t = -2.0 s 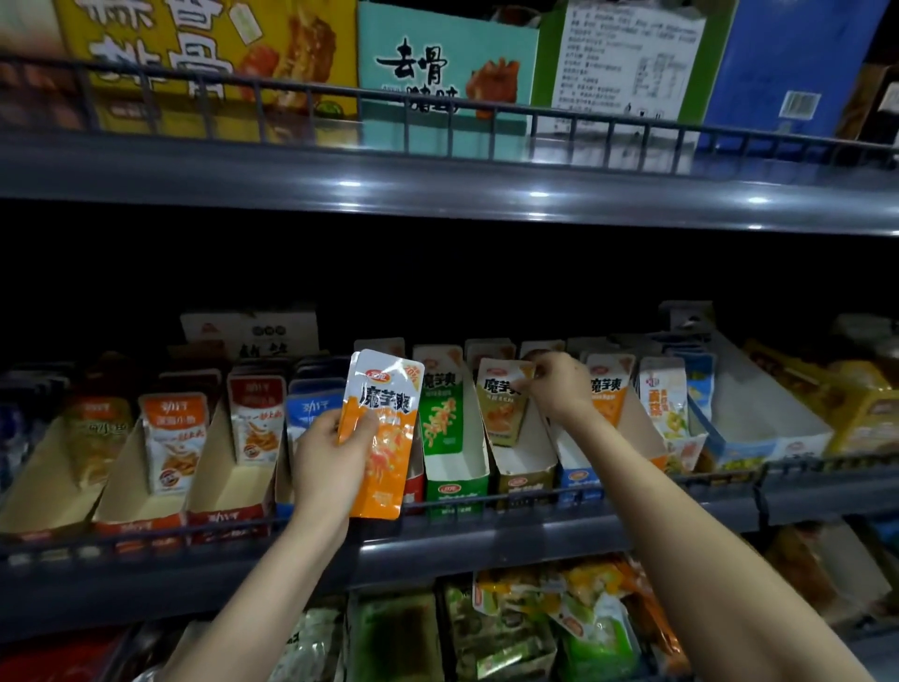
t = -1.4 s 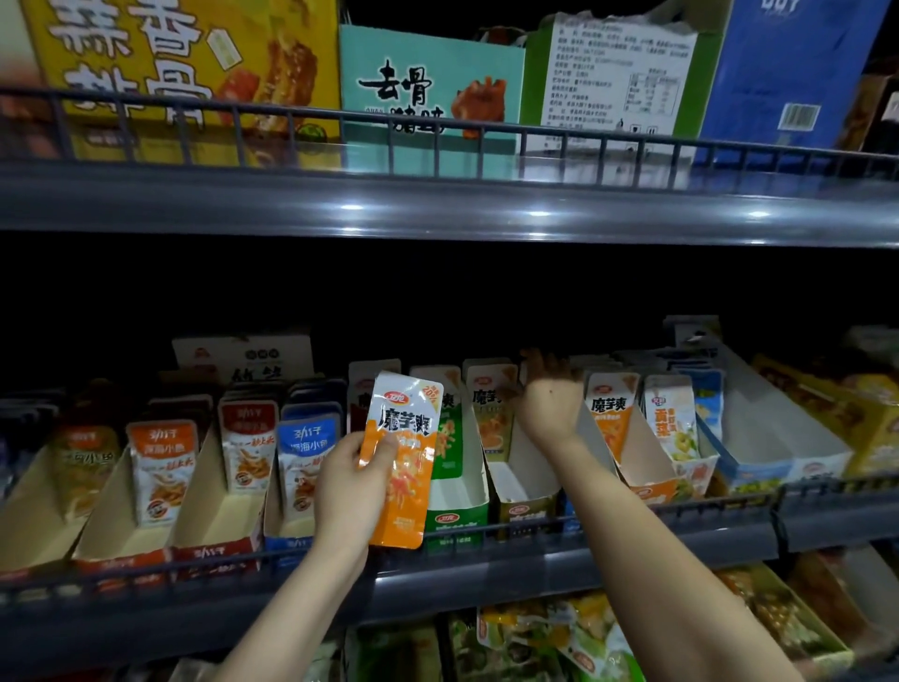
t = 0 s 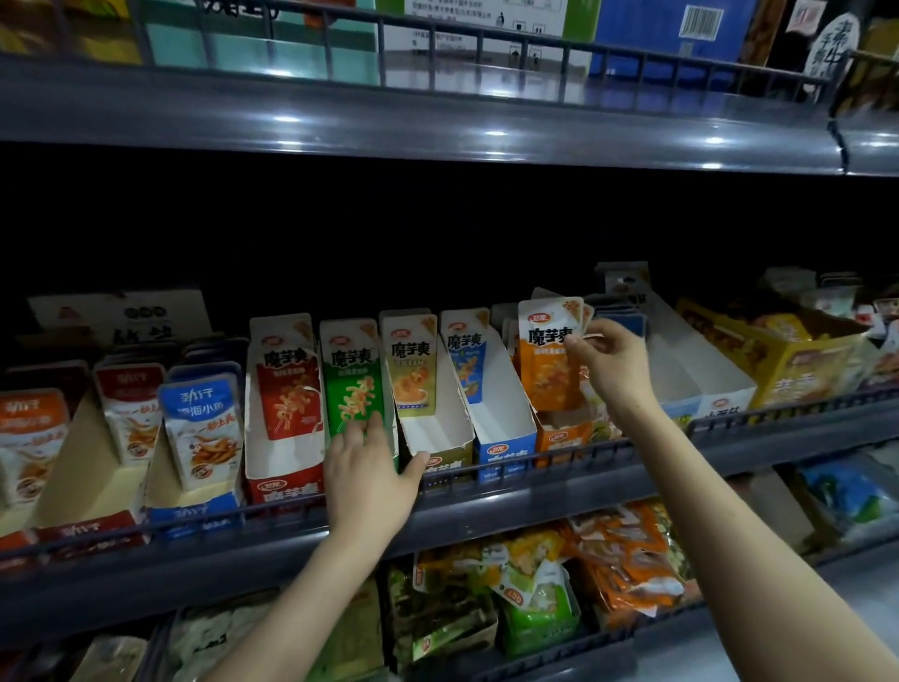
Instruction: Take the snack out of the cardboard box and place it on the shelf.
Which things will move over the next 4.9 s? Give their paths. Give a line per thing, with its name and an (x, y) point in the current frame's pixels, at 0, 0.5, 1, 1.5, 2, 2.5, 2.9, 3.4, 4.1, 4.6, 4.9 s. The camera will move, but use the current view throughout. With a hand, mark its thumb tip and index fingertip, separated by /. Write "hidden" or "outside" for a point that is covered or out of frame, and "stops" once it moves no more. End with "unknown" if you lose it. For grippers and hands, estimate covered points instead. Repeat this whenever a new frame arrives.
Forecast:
orange konjac snack packet: (552, 354) (554, 380) (538, 367) (538, 365) (538, 374) stops
left hand: (425, 437)/(370, 399) (426, 438)/(385, 399) (426, 439)/(387, 400) (425, 439)/(387, 400) (364, 523)/(333, 481) outside outside outside outside outside outside
right hand: (569, 335)/(569, 334) (557, 369)/(563, 349) (553, 350)/(561, 328) (551, 353)/(566, 331) (554, 454)/(555, 439) outside outside outside outside outside outside

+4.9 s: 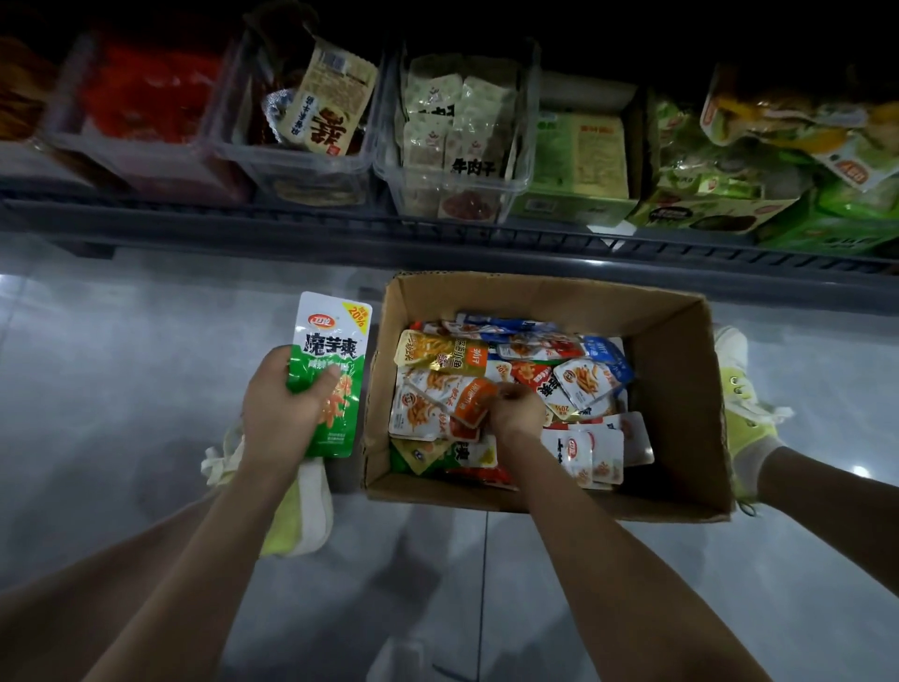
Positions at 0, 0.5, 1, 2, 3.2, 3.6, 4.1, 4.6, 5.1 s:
green konjac snack packet: (329, 374) (381, 392) (345, 416) (354, 390) hidden hidden hidden hidden hidden
orange and white fish snack packet: (452, 394) (505, 444) (378, 418) (392, 383) hidden hidden hidden hidden outside
orange and white fish snack packet: (426, 419) (426, 419) (443, 421) (492, 402) hidden hidden hidden hidden outside
left hand: (339, 366)/(323, 356) (389, 371)/(374, 362) (365, 402)/(356, 394) (374, 371)/(363, 361) unknown
right hand: (495, 392)/(496, 387) (549, 419)/(542, 416) (492, 421)/(493, 410) (531, 388)/(523, 382) unknown

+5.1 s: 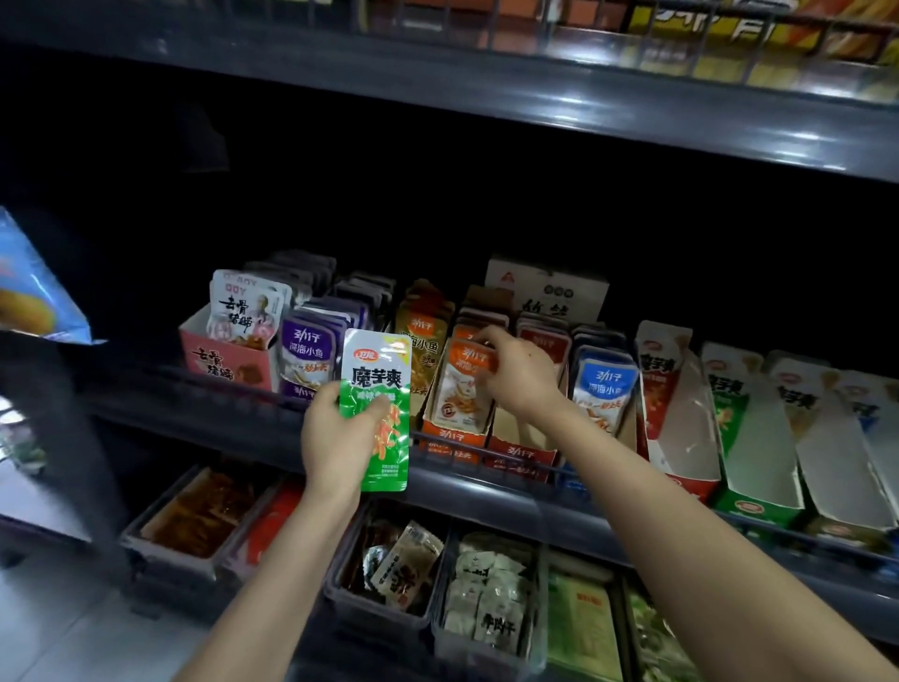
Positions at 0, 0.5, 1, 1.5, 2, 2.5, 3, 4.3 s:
green konjac snack packet: (375, 411) (370, 410) (382, 410) (612, 514) outside (748, 438) (717, 410) (743, 435)
left hand: (390, 395)/(375, 381) (382, 391)/(366, 378) (397, 389)/(374, 374) (624, 511)/(620, 476) (668, 466)/(619, 432) (661, 451)/(616, 410) (656, 453)/(632, 410) outside
right hand: (479, 366)/(474, 333) (488, 354)/(484, 325) (491, 361)/(501, 318) (644, 489)/(648, 456) outside (767, 413)/(778, 392) (742, 409)/(767, 372) outside

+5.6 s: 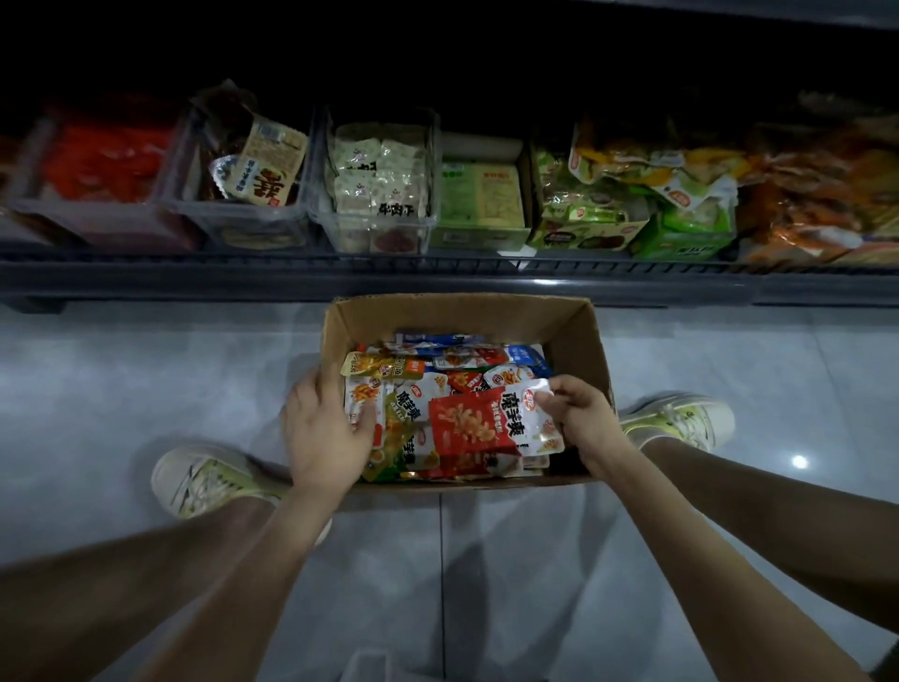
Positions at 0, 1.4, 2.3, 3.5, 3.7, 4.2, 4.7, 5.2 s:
red konjac snack packet: (492, 420) (368, 394) (358, 313) outside outside outside outside outside
red konjac snack packet: (485, 463) (473, 453) (599, 314) outside outside outside outside hidden
left hand: (372, 400)/(336, 367) (381, 379)/(368, 367) (372, 284)/(361, 264) outside outside outside outside outside
right hand: (535, 393)/(534, 399) (494, 444)/(506, 431) (665, 298)/(663, 281) outside outside outside outside outside

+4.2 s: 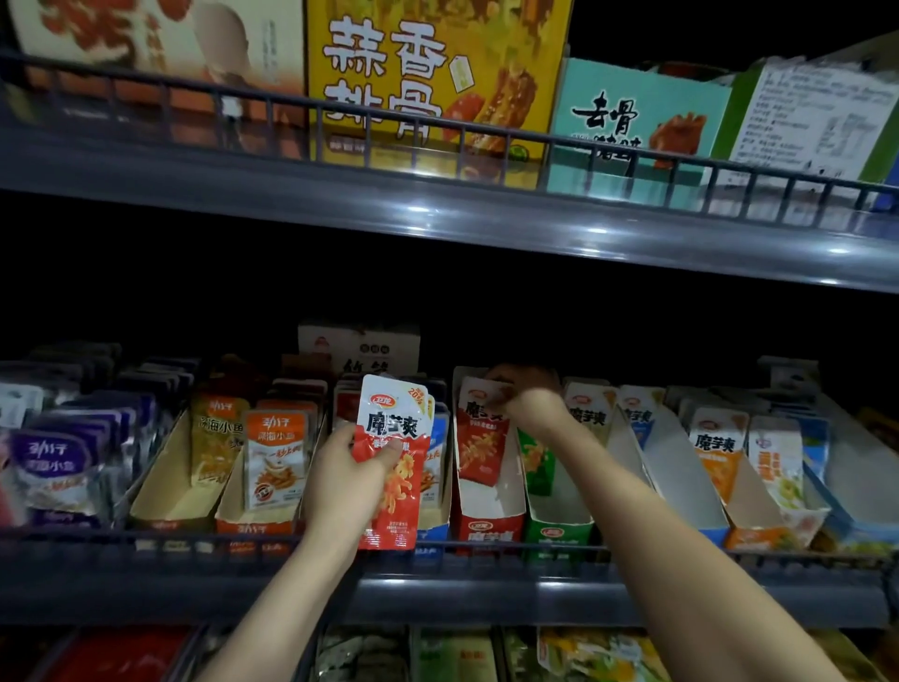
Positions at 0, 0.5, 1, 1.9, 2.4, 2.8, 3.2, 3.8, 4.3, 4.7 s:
red konjac snack packet: (391, 461) (402, 463) (454, 489) (504, 431) (495, 457) (483, 433) (479, 431) (479, 432) (479, 432) hidden
left hand: (401, 435)/(367, 412) (412, 433)/(382, 412) (467, 471)/(453, 453) (465, 483)/(436, 464) (471, 491)/(448, 462) (465, 494)/(446, 462) (467, 492)/(448, 458) (465, 496)/(447, 469) outside outside
right hand: (484, 399)/(483, 375) (491, 417)/(499, 380) (469, 469)/(482, 419) (518, 406)/(532, 392) (496, 450)/(508, 408) (484, 423)/(497, 389) (488, 414)/(491, 363) (533, 435)/(549, 405) outside outside

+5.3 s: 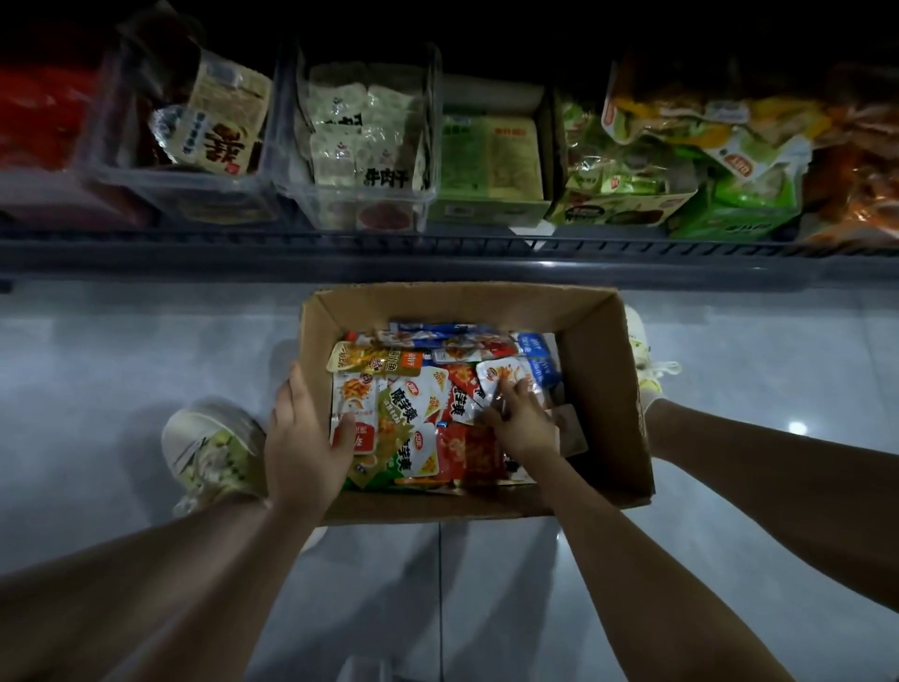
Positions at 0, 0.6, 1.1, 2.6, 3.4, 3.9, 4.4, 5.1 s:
blue and white fish snack packet: (513, 374) (508, 384) (431, 450) (361, 440) (264, 368) (252, 361) (273, 380) hidden
blue and white fish snack packet: hidden hidden hidden (388, 404) (279, 350) (269, 348) (297, 366) (429, 239)
blue and white fish snack packet: hidden hidden hidden hidden (411, 339) (409, 337) (430, 361) (619, 297)
left hand: (357, 410)/(296, 366) (354, 408)/(292, 363) (398, 415)/(386, 395) (385, 395)/(362, 379) (284, 337)/(244, 323) (276, 339)/(235, 322) (303, 360)/(262, 337) unknown
right hand: (483, 403)/(499, 377) (504, 392)/(546, 376) (449, 438)/(450, 398) (419, 435)/(410, 423) (423, 334)/(420, 353) (434, 331)/(421, 342) (456, 368)/(456, 360) (684, 240)/(703, 146)

